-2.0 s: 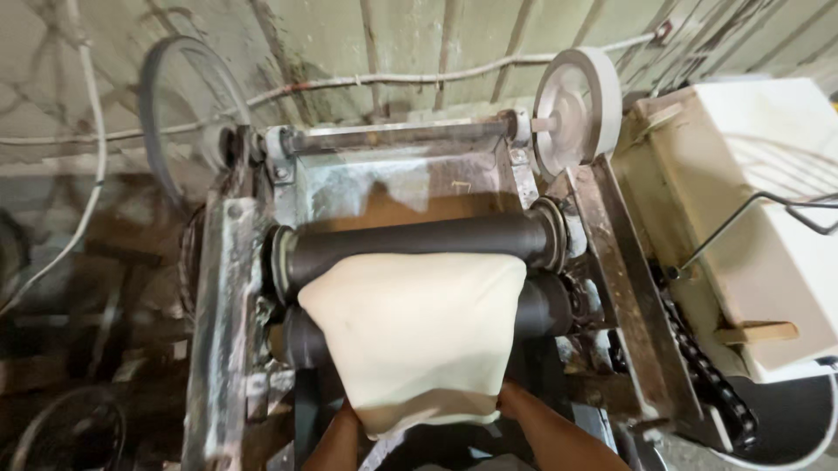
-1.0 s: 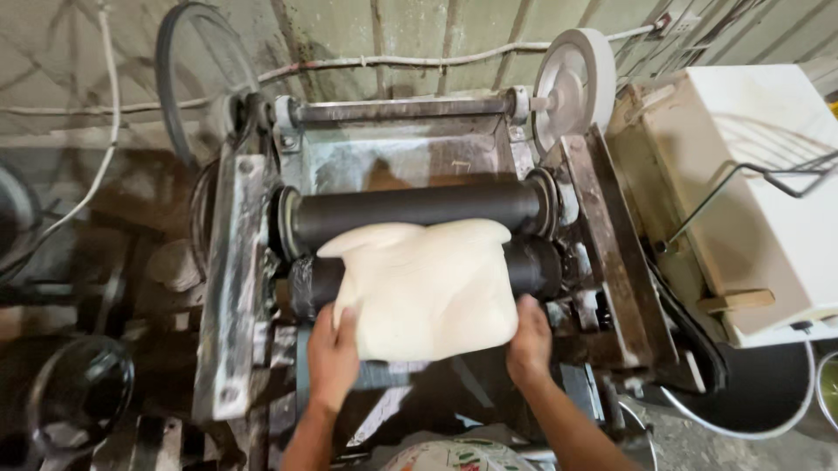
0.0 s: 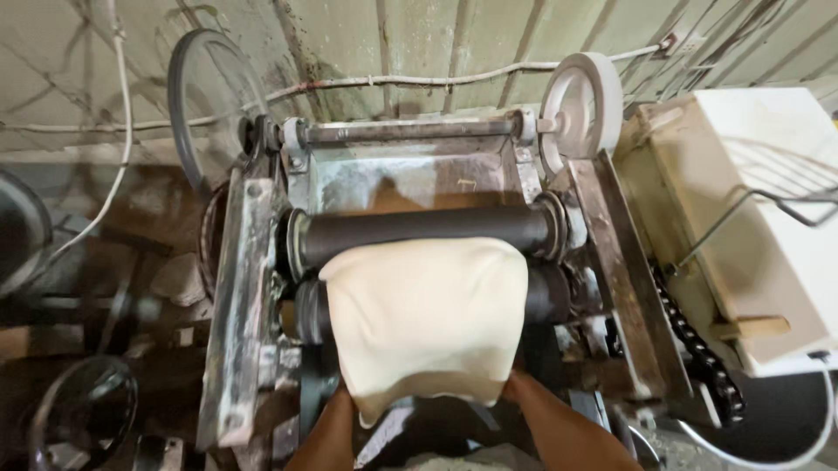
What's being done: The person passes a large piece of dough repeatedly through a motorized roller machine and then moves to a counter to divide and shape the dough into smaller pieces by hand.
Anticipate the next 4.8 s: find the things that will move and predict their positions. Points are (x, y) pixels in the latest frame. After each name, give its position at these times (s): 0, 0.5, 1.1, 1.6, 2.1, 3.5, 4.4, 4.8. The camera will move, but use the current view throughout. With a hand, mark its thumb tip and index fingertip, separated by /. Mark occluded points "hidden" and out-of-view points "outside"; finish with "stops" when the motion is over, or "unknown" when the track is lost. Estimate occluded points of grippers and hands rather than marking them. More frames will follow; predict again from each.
large piece of white dough: (424, 322) (427, 323) (429, 305) (431, 296) (432, 329) (433, 325) (417, 300) (416, 294)
left hand: (382, 339)/(395, 336) (352, 340)/(377, 330) (334, 374)/(337, 377) (385, 328)/(395, 321) (360, 343)/(387, 318) (350, 374)/(371, 339) (379, 335)/(390, 325) (332, 362)/(347, 353)
right hand: (475, 344)/(463, 352) (517, 335)/(490, 324) (517, 358)/(514, 356) (489, 317)/(472, 313) (533, 328)/(481, 318) (546, 337)/(500, 325) (485, 331)/(458, 325) (523, 346)/(504, 343)

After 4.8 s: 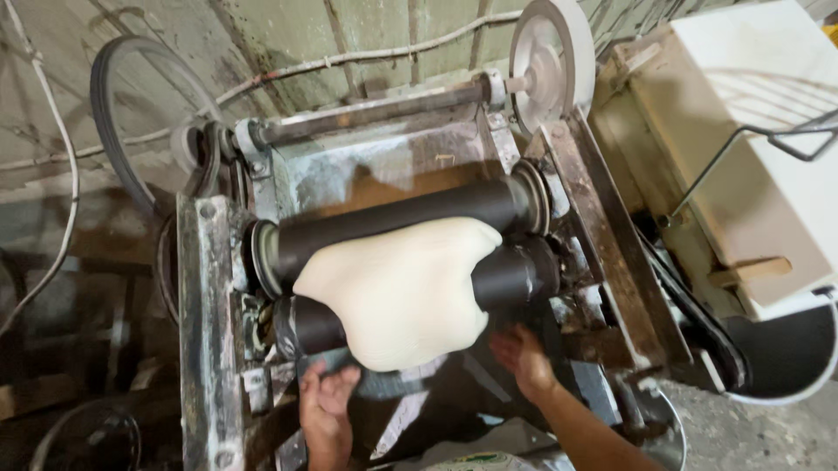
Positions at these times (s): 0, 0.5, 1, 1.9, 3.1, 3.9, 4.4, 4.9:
large piece of white dough: (401, 290) (410, 300) (400, 305) (407, 299) (408, 303) (407, 310) (403, 298) (408, 314)
left hand: (323, 376)/(338, 362) (365, 325)/(376, 314) (307, 372)/(347, 340) (365, 325)/(391, 312) (360, 339)/(382, 322) (361, 285)/(377, 282) (306, 358)/(349, 327) (367, 309)/(381, 313)
right hand: (518, 326)/(500, 325) (467, 302)/(449, 302) (517, 311)/(475, 306) (469, 310)/(451, 312) (490, 314)/(464, 319) (450, 283)/(432, 287) (517, 317)/(486, 312) (453, 290)/(437, 299)

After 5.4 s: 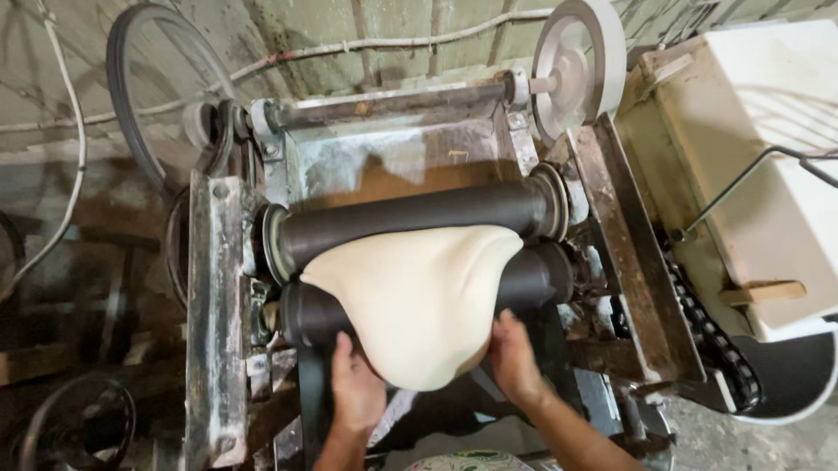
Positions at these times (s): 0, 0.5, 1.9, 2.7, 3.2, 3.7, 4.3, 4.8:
left hand: (342, 340)/(382, 323) (364, 349)/(379, 359) (380, 284)/(396, 287) (339, 359)/(351, 347) (385, 293)/(395, 284) (316, 364)/(337, 333) (385, 294)/(399, 288) (309, 367)/(341, 328)
right hand: (508, 318)/(473, 317) (490, 318)/(473, 323) (465, 279)/(447, 283) (525, 337)/(501, 341) (468, 284)/(448, 288) (537, 325)/(500, 323) (466, 282)/(447, 285) (534, 321)/(494, 316)

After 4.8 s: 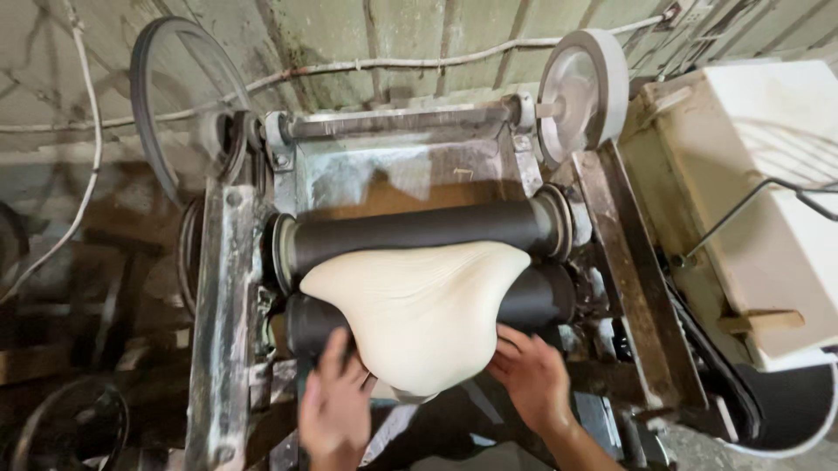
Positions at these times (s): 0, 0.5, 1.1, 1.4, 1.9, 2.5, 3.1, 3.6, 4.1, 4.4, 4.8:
large piece of white dough: (419, 311) (434, 323) (425, 311) (427, 317) (432, 309) (421, 308) (422, 313) (417, 309) (434, 317) (423, 317) (419, 313)
left hand: (314, 375)/(347, 338) (377, 320)/(388, 321) (330, 360)/(369, 338) (345, 370)/(362, 372) (395, 324)/(408, 314) (330, 377)/(345, 366) (372, 334)/(394, 322) (312, 373)/(342, 352) (378, 307)/(395, 307) (363, 344)/(390, 325) (317, 379)/(338, 358)
right hand: (535, 339)/(496, 332) (471, 290)/(456, 295) (526, 342)/(495, 334) (513, 356)/(494, 358) (475, 320)/(456, 318) (526, 350)/(498, 353) (469, 323)/(453, 317) (537, 346)/(509, 347) (463, 292)/(447, 298) (481, 328)/(456, 324) (544, 357)/(514, 355)

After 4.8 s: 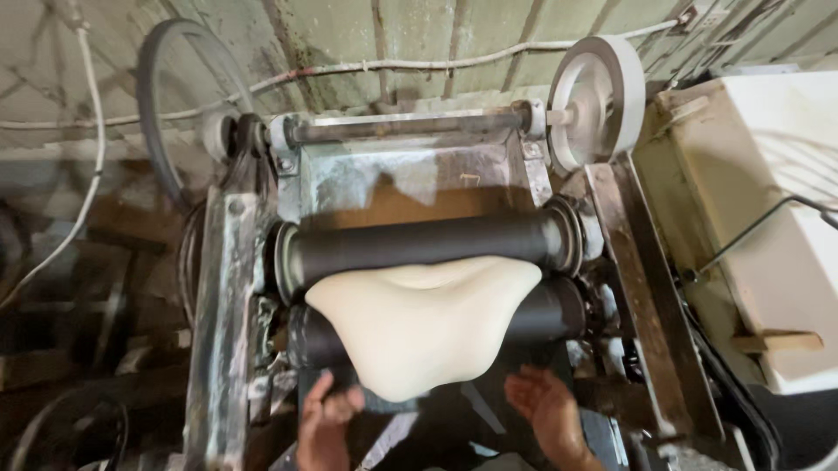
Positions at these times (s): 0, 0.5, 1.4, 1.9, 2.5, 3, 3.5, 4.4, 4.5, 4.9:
large piece of white dough: (423, 322) (431, 325) (431, 339) (432, 326) (429, 337) (426, 325) (417, 325) (423, 334) (421, 325) (427, 341)
left hand: (319, 389)/(340, 367) (378, 319)/(395, 315) (363, 375)/(376, 378) (384, 351)/(395, 333) (374, 355)/(384, 358) (376, 340)/(399, 332) (327, 396)/(335, 364) (358, 372)/(381, 350) (321, 379)/(364, 359) (359, 363)/(378, 366)
right hand: (549, 368)/(519, 365) (462, 304)/(445, 307) (489, 323)/(468, 331) (479, 334)/(457, 330) (494, 332)/(478, 339) (468, 324)/(448, 324) (536, 355)/(506, 354) (519, 353)/(486, 349) (545, 362)/(512, 354) (462, 314)/(449, 321)

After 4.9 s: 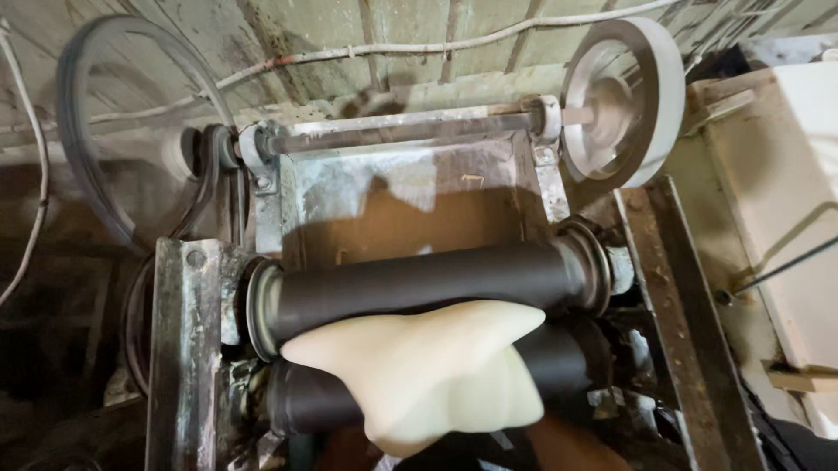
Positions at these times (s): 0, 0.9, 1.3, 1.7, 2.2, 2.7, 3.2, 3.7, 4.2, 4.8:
large piece of white dough: (427, 370) (406, 371) (406, 368) (397, 361) (379, 368) (396, 368) (388, 355) (416, 357) (423, 347) (427, 315)
left hand: (354, 398)/(376, 396) (322, 449)/(334, 420) (375, 375)/(381, 364) (343, 437)/(354, 411) (375, 355)/(378, 347) (375, 414)/(383, 394) (379, 373)/(378, 360) (387, 430)/(397, 409) (431, 405)/(414, 380) (384, 377)/(376, 360)
right hand: (465, 341)/(451, 346) (529, 402)/(502, 400) (457, 356)/(437, 354) (499, 402)/(488, 393) (455, 358)/(443, 353) (501, 415)/(470, 408) (460, 361)/(444, 359) (488, 417)/(455, 406) (436, 413)/(442, 379) (445, 387)/(443, 365)

